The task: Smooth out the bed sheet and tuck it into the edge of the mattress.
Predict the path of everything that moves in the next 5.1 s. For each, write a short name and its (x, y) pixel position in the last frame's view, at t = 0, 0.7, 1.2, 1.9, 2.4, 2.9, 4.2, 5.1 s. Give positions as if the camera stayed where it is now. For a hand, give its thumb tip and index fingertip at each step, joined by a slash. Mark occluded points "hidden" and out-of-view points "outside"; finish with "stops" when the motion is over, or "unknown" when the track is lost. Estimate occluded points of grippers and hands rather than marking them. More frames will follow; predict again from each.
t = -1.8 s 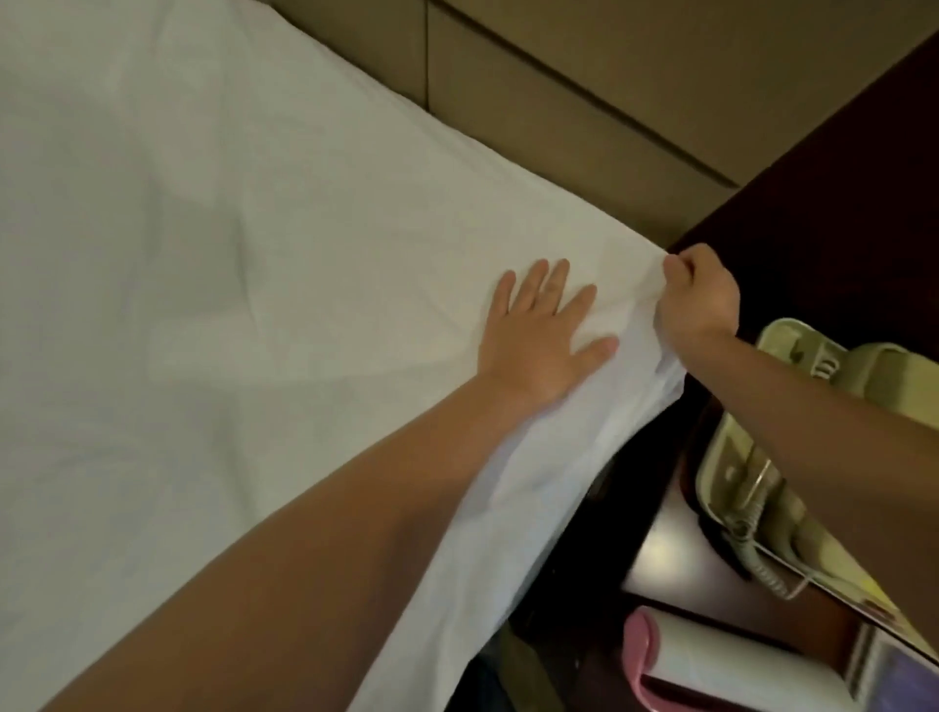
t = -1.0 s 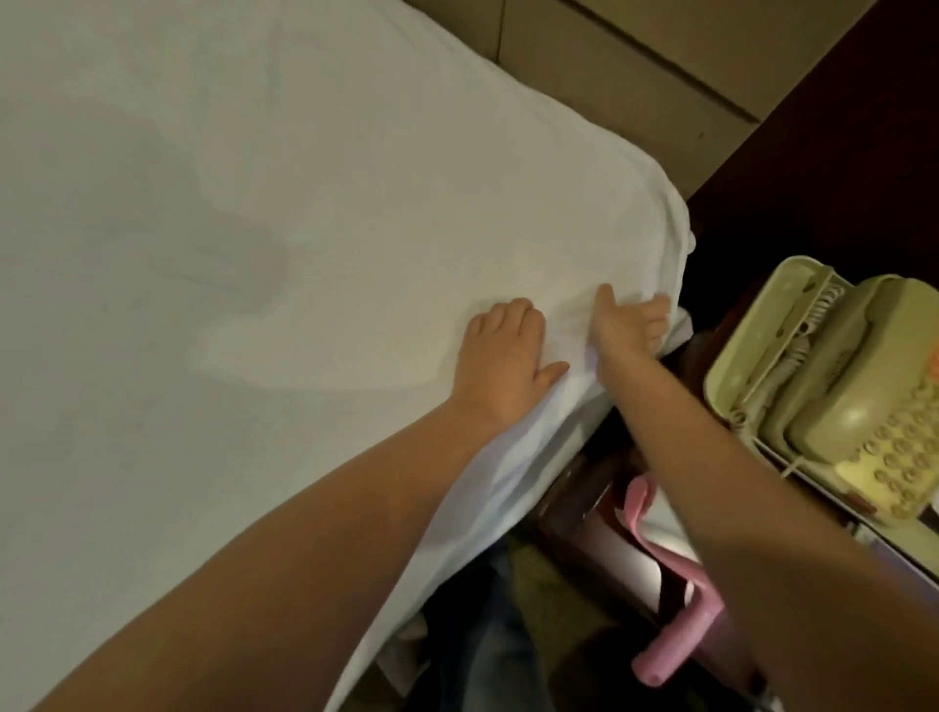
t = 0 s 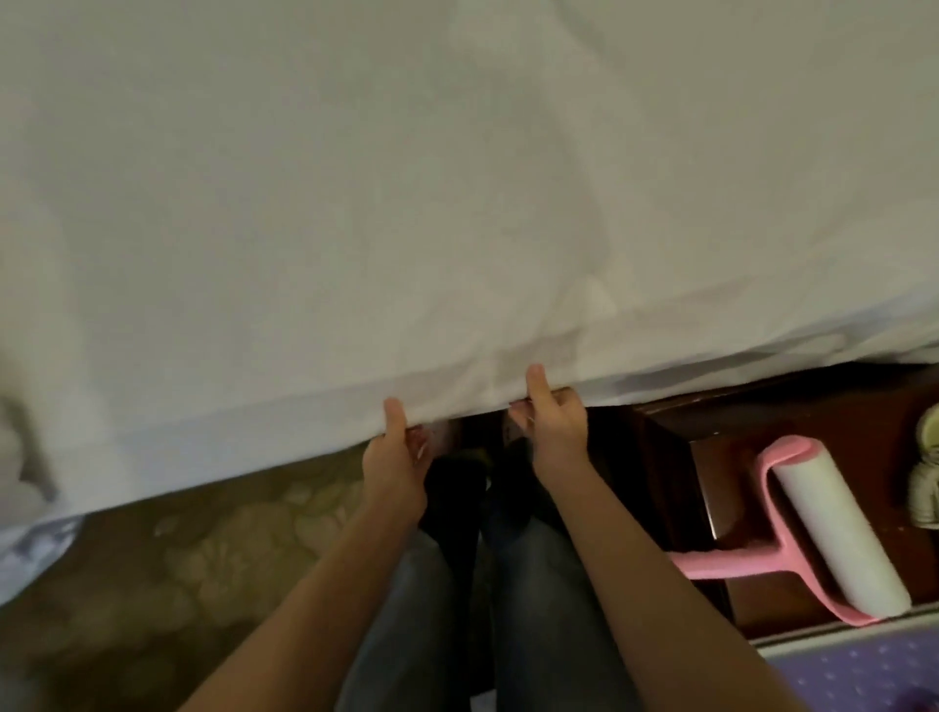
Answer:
white bed sheet: (440, 206) (363, 243) (311, 281) (373, 265) (483, 224) (552, 216) (595, 66) (678, 13)
left hand: (396, 393)/(415, 419) (329, 432)/(361, 451) (269, 556)/(268, 556) (411, 411)/(446, 439) (531, 440)/(538, 437) (614, 389)/(638, 404) (856, 130)/(883, 78) (885, 322)/(873, 340)
right hand: (532, 369)/(532, 389) (468, 430)/(465, 438) (414, 422)/(403, 453) (607, 357)/(591, 369) (706, 380)/(697, 371) (769, 332)/(782, 353) outside outside

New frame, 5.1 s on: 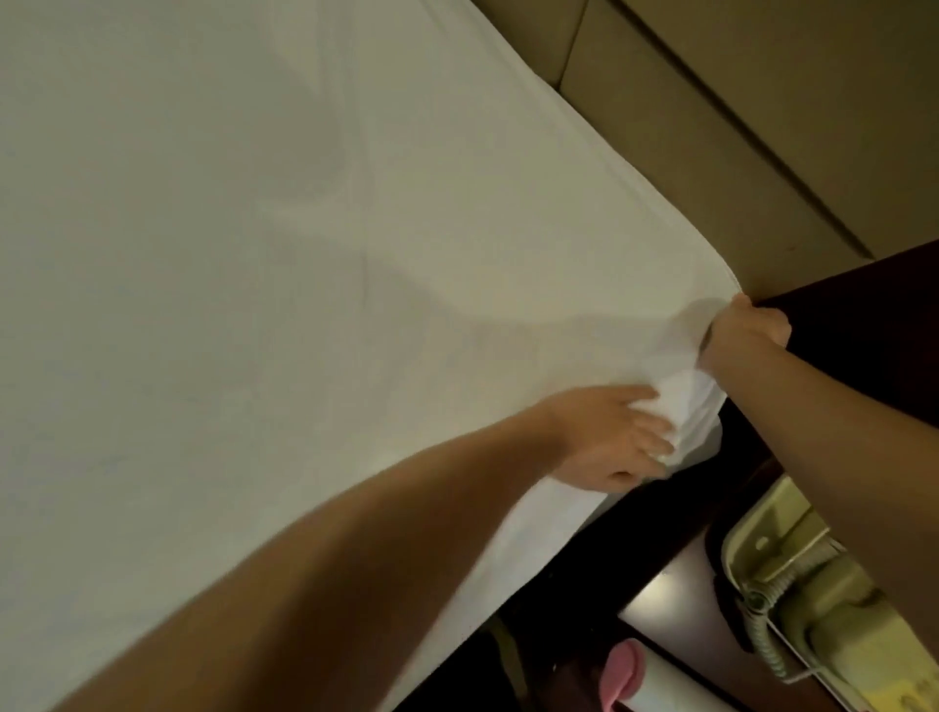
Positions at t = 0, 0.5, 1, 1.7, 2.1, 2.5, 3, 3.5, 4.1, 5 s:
white bed sheet: (323, 279) (279, 293) (72, 156) (73, 69) (76, 89) (79, 110) (83, 139) (80, 176) (142, 271) (238, 271)
left hand: (634, 492)/(642, 495) (157, 160)/(152, 107) (93, 141)/(113, 102) outside unknown
right hand: (731, 299)/(759, 300) (340, 228)/(349, 173) (99, 110)/(155, 70) outside unknown

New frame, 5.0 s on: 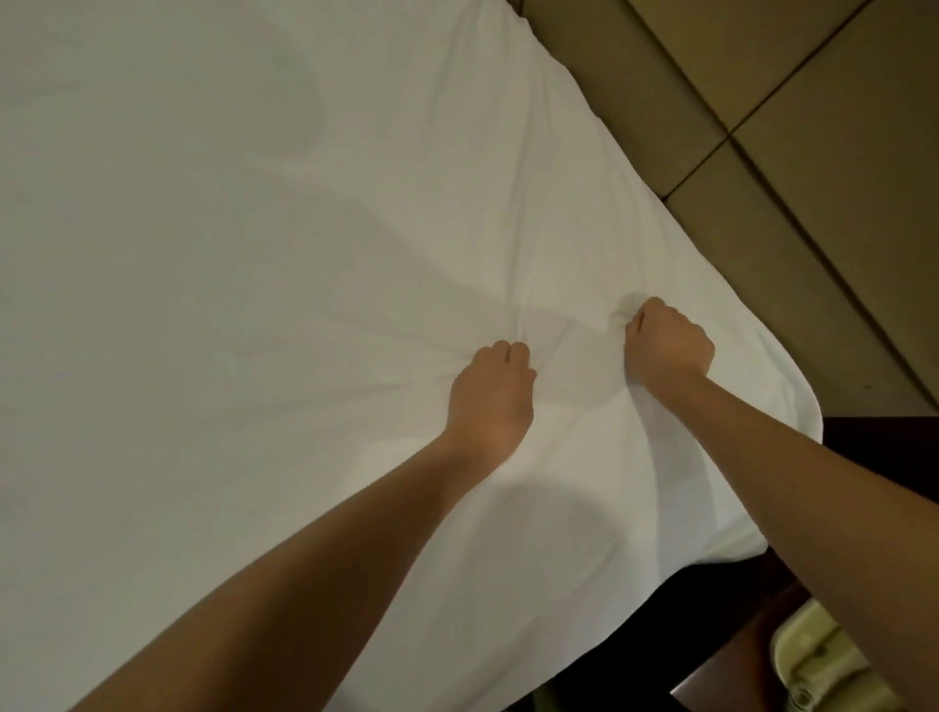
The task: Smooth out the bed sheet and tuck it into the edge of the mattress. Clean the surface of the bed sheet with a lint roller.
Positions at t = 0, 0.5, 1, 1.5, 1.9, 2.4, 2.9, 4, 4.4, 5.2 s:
white bed sheet: (352, 323) (409, 330) (461, 321) (433, 326) (456, 344) (418, 315) (380, 360) (199, 589) (348, 290) (348, 290)
left hand: (525, 360)/(516, 358) (617, 424)/(613, 384) (651, 432)/(656, 416) (715, 606)/(717, 608) (550, 197)/(533, 161) (648, 400)/(651, 377) (389, 388)/(395, 339) outside outside outside
right hand: (645, 316)/(650, 322) (756, 362)/(777, 376) (828, 408)/(819, 421) (775, 371)/(813, 362) (615, 342)/(619, 290) (750, 367)/(763, 344) (489, 381)/(523, 343) outside outside outside

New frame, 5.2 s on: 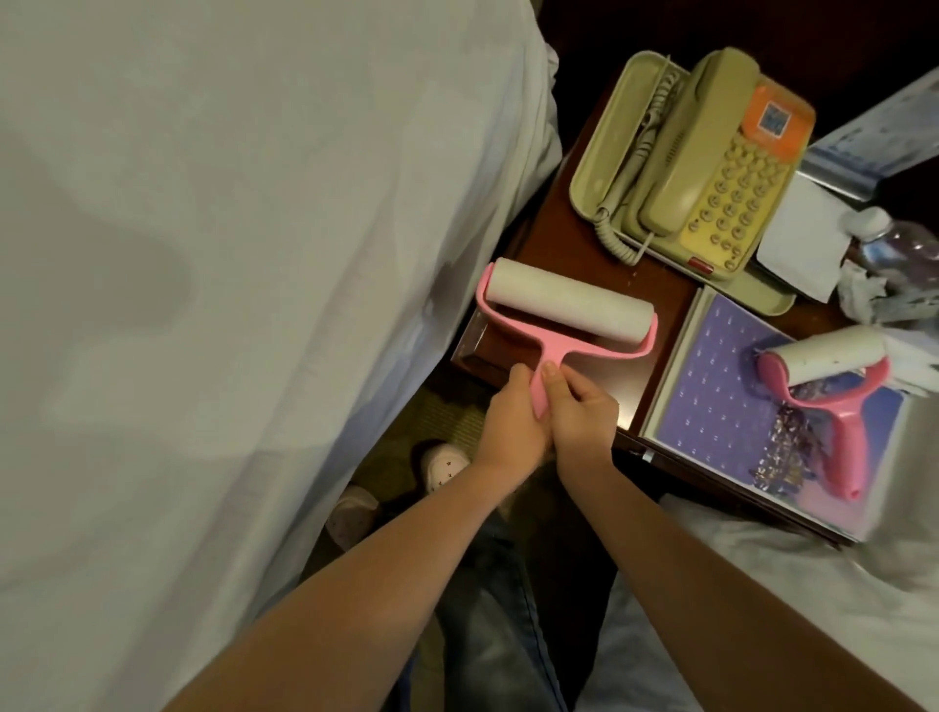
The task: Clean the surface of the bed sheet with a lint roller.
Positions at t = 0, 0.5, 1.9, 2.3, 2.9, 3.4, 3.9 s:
wide pink lint roller: (563, 323) (333, 129) outside outside outside outside outside
left hand: (555, 389)/(550, 389) (392, 240)/(375, 262) outside (294, 28)/outside (290, 25)/outside (274, 40)/outside (284, 47)/(276, 34)
right hand: (547, 365)/(543, 355) (455, 228)/(426, 227) (450, 33)/(475, 9) (450, 38)/(476, 12) (450, 40)/(474, 11) (450, 33)/(476, 9) (448, 27)/(475, 8)

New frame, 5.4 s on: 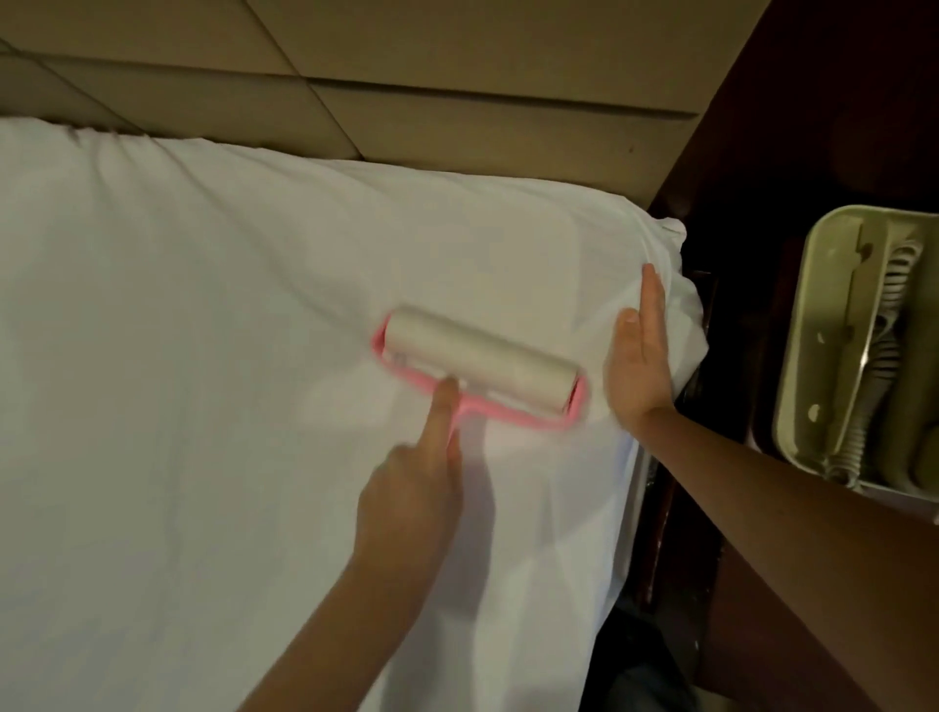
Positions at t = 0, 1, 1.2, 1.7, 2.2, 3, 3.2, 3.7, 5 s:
wide pink lint roller: (475, 374) (385, 545) (422, 444) (420, 462) (392, 524) (360, 508) (341, 540) (386, 506) (338, 618)
left hand: (453, 417)/(431, 347) (367, 600)/(349, 530) (401, 494)/(393, 428) (395, 514)/(377, 449) (356, 587)/(350, 510) (331, 544)/(339, 482) (313, 574)/(326, 511) (358, 536)/(373, 470) (309, 649)/(329, 582)
right hand: (630, 307)/(649, 267) (587, 404)/(606, 356) (586, 403)/(608, 355) (577, 429)/(606, 385) (554, 477)/(587, 431) (458, 612)/(498, 566) (458, 619)/(493, 578) (466, 623)/(497, 579) (415, 673)/(556, 637)

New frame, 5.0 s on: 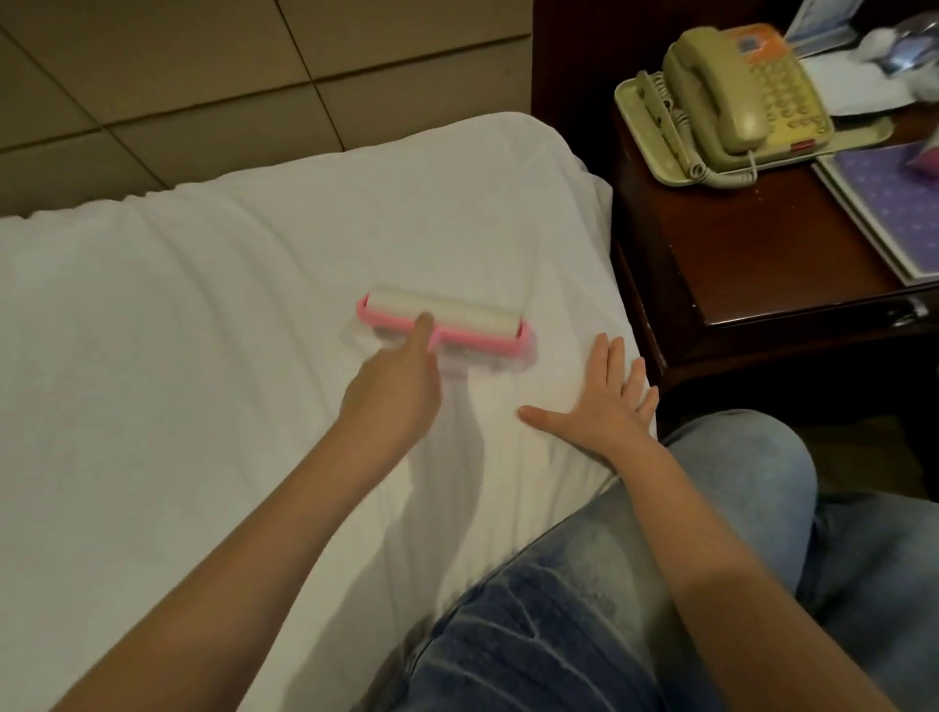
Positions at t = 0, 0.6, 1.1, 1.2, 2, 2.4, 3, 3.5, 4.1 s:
wide pink lint roller: (443, 324) (486, 303) (507, 260) (517, 224) (521, 310) (585, 199) (597, 189) (530, 243) (457, 345)
left hand: (429, 352)/(426, 308) (478, 358)/(474, 281) (505, 291)/(500, 242) (524, 256)/(523, 211) (501, 357)/(515, 304) (580, 236)/(594, 190) (576, 214)/(597, 182) (492, 252)/(517, 222) (401, 350)/(453, 320)
right hand: (515, 410)/(602, 334) (524, 413)/(608, 338) (539, 429)/(622, 348) (537, 413)/(621, 338) (545, 400)/(629, 336) (553, 366)/(611, 326) (555, 372)/(615, 332) (550, 376)/(623, 332) (550, 440)/(629, 346)

